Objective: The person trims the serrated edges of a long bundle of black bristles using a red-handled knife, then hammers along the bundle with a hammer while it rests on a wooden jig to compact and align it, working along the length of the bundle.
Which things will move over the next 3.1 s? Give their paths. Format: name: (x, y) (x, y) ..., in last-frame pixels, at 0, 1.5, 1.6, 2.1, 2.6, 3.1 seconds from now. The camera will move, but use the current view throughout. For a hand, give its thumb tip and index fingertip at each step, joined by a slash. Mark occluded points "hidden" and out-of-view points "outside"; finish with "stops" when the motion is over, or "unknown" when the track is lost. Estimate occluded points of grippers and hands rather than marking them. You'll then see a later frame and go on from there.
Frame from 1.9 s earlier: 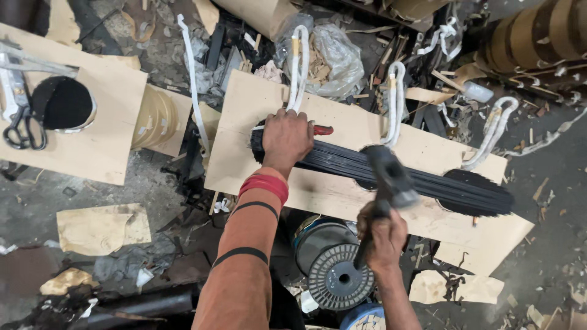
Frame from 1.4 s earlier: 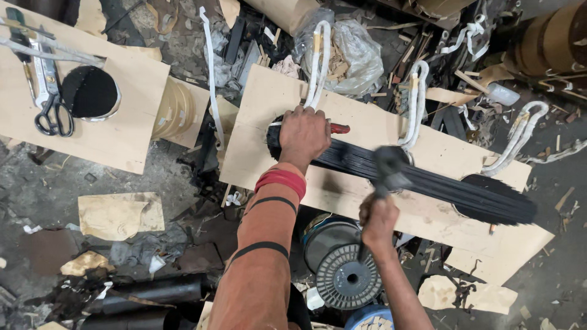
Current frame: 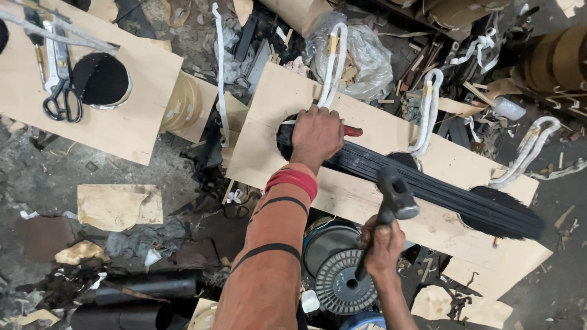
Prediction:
steel hammer with dark handle: (390, 207) (363, 199) (372, 212) (367, 201) (396, 220) (369, 201)
right hand: (381, 213)/(366, 216) (363, 214)/(353, 227) (366, 220)/(355, 226) (371, 212)/(361, 226) (392, 232)/(371, 229) (378, 212)/(367, 225)

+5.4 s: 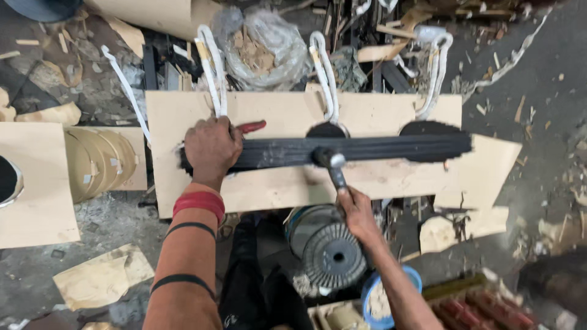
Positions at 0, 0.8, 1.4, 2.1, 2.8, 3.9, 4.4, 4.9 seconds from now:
steel hammer with dark handle: (337, 177) (407, 177) (316, 162) (302, 153) (327, 175) (399, 184) (396, 172) (424, 169)
right hand: (345, 194)/(343, 206) (375, 195)/(356, 194) (327, 173)/(324, 189) (315, 167)/(316, 186) (338, 189)/(336, 204) (393, 192)/(381, 207) (402, 184)/(391, 202) (422, 190)/(407, 203)

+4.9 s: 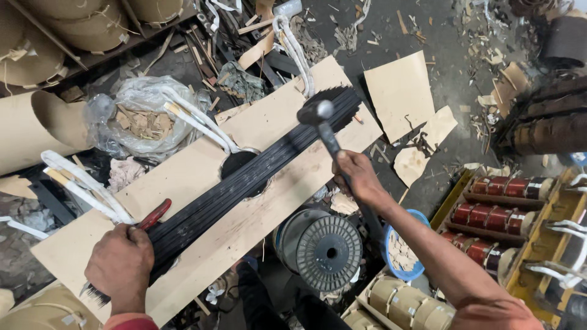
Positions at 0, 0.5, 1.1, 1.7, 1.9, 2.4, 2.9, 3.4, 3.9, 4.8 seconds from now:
steel hammer with dark handle: (329, 139) (346, 150) (328, 155) (337, 152) (347, 147) (329, 152) (333, 141) (350, 121) (361, 106) (323, 151)
right hand: (339, 158)/(337, 175) (349, 163)/(343, 175) (338, 167)/(337, 187) (348, 161)/(347, 180) (348, 163)/(343, 179) (344, 153)/(344, 171) (345, 148)/(346, 170) (357, 140)/(353, 158) (364, 138)/(352, 153) (336, 153)/(339, 171)

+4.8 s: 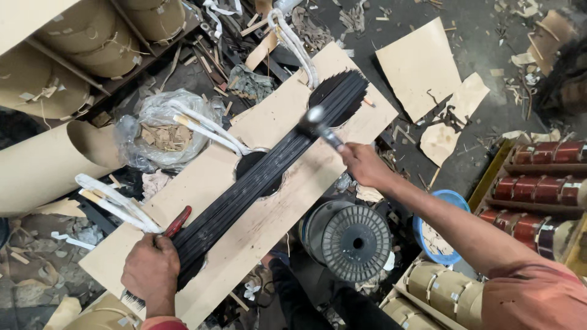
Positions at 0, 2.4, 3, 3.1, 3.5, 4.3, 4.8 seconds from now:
steel hammer with dark handle: (332, 140) (298, 175) (304, 164) (331, 172) (281, 179) (255, 204) (257, 194)
red-handled knife: (175, 225) (164, 230) (174, 221) (174, 220) (176, 216) (174, 218) (167, 224)
left hand: (161, 236)/(159, 239) (153, 221)/(149, 228) (160, 227)/(158, 233) (160, 227)/(159, 233) (161, 226)/(159, 233) (163, 223)/(159, 231) (154, 228)/(153, 235)
right hand: (345, 141)/(352, 159) (304, 184)/(306, 195) (331, 193)/(321, 202) (331, 203)/(316, 208) (301, 200)/(304, 211) (269, 212)/(283, 222) (270, 197)/(288, 209)

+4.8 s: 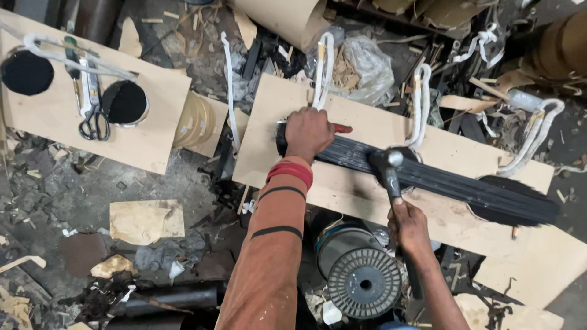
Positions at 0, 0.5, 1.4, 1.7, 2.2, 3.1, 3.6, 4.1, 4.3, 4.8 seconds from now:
steel hammer with dark handle: (393, 185) (388, 188) (366, 188) (362, 195) (359, 187) (353, 202) (354, 191) (485, 235) (518, 264) (459, 227)
red-handled knife: (337, 128) (338, 120) (273, 101) (276, 105) (275, 107) (270, 106) (264, 106) (370, 146) (369, 139) (362, 136)
left hand: (330, 121)/(321, 122) (335, 121)/(328, 112) (284, 91)/(293, 91) (291, 97)/(300, 100) (292, 99)/(301, 104) (286, 92)/(298, 99) (275, 91)/(287, 95) (358, 144)/(357, 134) (362, 141)/(355, 135) (357, 138)/(349, 135)
right hand: (399, 199)/(393, 218) (391, 199)/(380, 213) (357, 196)/(346, 206) (352, 193)/(346, 206) (361, 202)/(355, 217) (352, 207)/(343, 222) (357, 208)/(353, 225) (482, 265)/(448, 257) (493, 262)/(464, 256) (453, 233)/(433, 238)

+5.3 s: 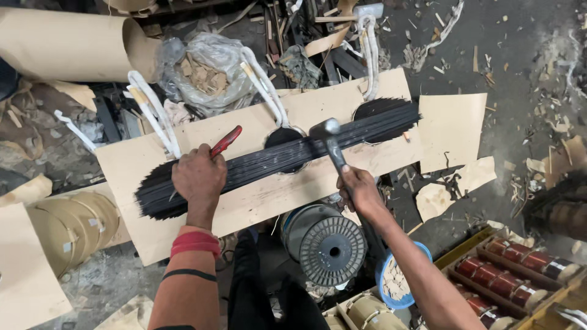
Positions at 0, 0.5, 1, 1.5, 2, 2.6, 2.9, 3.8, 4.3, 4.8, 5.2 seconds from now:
steel hammer with dark handle: (337, 157) (374, 164) (391, 160) (384, 165) (402, 152) (395, 148) (393, 147) (377, 146) (357, 155) (335, 163) (302, 175)
red-handled knife: (221, 146) (209, 150) (205, 150) (204, 150) (205, 149) (207, 148) (207, 149) (209, 149) (209, 149) (213, 147) (215, 145)
left hand: (217, 152)/(208, 152) (209, 159)/(200, 163) (203, 160)/(195, 162) (204, 159)/(195, 161) (202, 159)/(195, 160) (205, 160)/(199, 159) (206, 159)/(198, 160) (207, 159)/(200, 160) (207, 158)/(199, 160) (208, 157)/(200, 158) (212, 155)/(204, 156)
right hand: (345, 169)/(340, 189) (375, 171)/(368, 187) (393, 172)/(381, 187) (391, 177)/(382, 191) (405, 166)/(392, 181) (397, 163)/(388, 180) (396, 162)/(386, 181) (380, 160)/(376, 179) (367, 162)/(363, 180) (343, 178)/(339, 195) (303, 177)/(302, 192)

